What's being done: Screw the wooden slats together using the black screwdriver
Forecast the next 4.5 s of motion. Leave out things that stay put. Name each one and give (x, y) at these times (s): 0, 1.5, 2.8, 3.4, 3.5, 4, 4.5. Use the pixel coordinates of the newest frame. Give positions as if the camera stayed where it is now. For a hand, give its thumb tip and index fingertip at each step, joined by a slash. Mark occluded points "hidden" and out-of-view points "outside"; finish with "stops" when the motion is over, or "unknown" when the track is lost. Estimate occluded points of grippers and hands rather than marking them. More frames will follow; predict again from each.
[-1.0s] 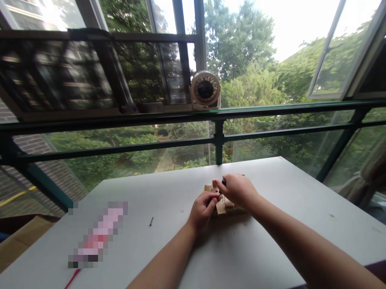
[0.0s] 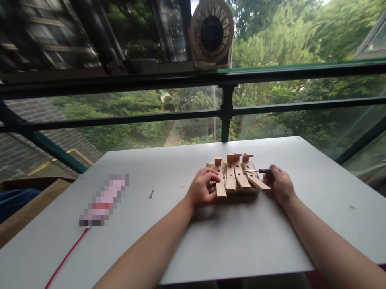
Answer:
black screwdriver: (262, 171) (224, 166) (222, 171) stops
left hand: (219, 190)/(220, 183) (221, 188)/(220, 175) (223, 192)/(218, 167) (224, 191)/(220, 173) stops
right hand: (271, 165)/(268, 173) (229, 170)/(222, 167) (231, 172)/(224, 172) stops

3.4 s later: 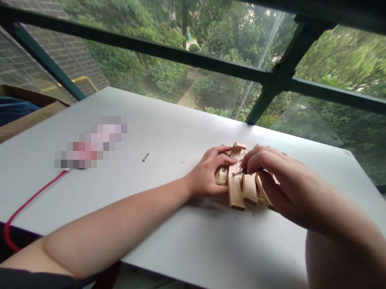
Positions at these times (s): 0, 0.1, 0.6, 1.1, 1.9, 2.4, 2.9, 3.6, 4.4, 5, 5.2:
black screwdriver: (244, 171) (244, 171) (244, 171) (245, 170) (254, 167) (258, 164) (251, 167) (254, 163) (250, 166) (255, 168) (254, 164)
right hand: (256, 180)/(251, 179) (258, 180)/(249, 180) (258, 181)/(250, 180) (259, 180)/(250, 176) (255, 174)/(252, 168) (250, 161)/(261, 167) (253, 176)/(246, 171) (249, 168)/(254, 166) (258, 176)/(245, 168) (251, 174)/(253, 172) (248, 170)/(252, 169)

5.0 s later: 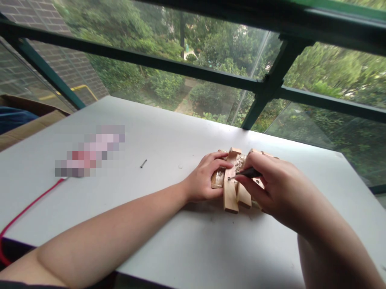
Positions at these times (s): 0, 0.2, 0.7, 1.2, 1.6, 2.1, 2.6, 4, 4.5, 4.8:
right hand: (244, 178)/(246, 176) (241, 174)/(245, 173) (248, 182)/(240, 174) (242, 175)/(244, 173) (240, 172)/(238, 170) (250, 175)/(241, 167) (248, 176)/(245, 171) (248, 175)/(245, 172) (243, 177)/(241, 174) (248, 180)/(240, 174)

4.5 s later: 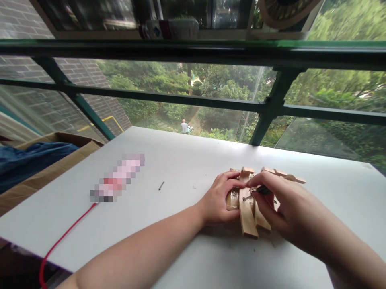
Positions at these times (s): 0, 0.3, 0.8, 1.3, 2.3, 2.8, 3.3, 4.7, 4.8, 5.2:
black screwdriver: (260, 191) (257, 190) (260, 189) (258, 193) (262, 192) (259, 185) (262, 187) (266, 187) (267, 186) (259, 186)
right hand: (259, 197)/(256, 194) (265, 200)/(255, 194) (254, 192)/(257, 192) (261, 203)/(252, 197) (262, 199)/(256, 195) (263, 188)/(255, 177) (260, 191)/(261, 193) (256, 187)/(272, 194) (256, 186)/(274, 194) (259, 192)/(251, 182)

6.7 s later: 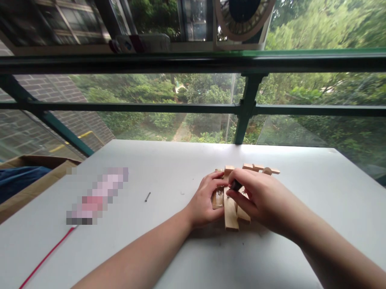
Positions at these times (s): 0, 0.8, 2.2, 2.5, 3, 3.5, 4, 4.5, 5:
right hand: (235, 192)/(234, 191) (244, 195)/(235, 191) (243, 193)/(230, 185) (239, 188)/(236, 185) (233, 191)/(242, 190) (234, 191)/(233, 190) (244, 196)/(235, 189) (237, 188)/(235, 184) (246, 193)/(236, 185)

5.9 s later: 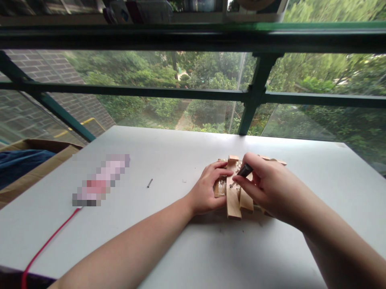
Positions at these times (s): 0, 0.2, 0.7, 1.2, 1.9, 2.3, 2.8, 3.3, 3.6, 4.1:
black screwdriver: (243, 171) (243, 170) (241, 175) (246, 176) (246, 173) (248, 173) (253, 172) (266, 172) (281, 172) (295, 176)
left hand: (231, 200)/(233, 175) (232, 200)/(233, 175) (232, 200)/(233, 175) (231, 200)/(233, 175) (231, 200)/(233, 175) (230, 199)/(232, 174) (230, 198)/(232, 173) (162, 195)/(155, 181) (146, 192)/(139, 187) (156, 185)/(155, 185)
right hand: (240, 178)/(251, 177) (239, 177)/(248, 177) (246, 183)/(238, 176) (242, 182)/(247, 182) (241, 168)/(253, 178) (238, 175)/(243, 178) (242, 171)/(255, 178) (258, 179)/(263, 177) (276, 179)/(280, 172) (291, 181)/(297, 174)

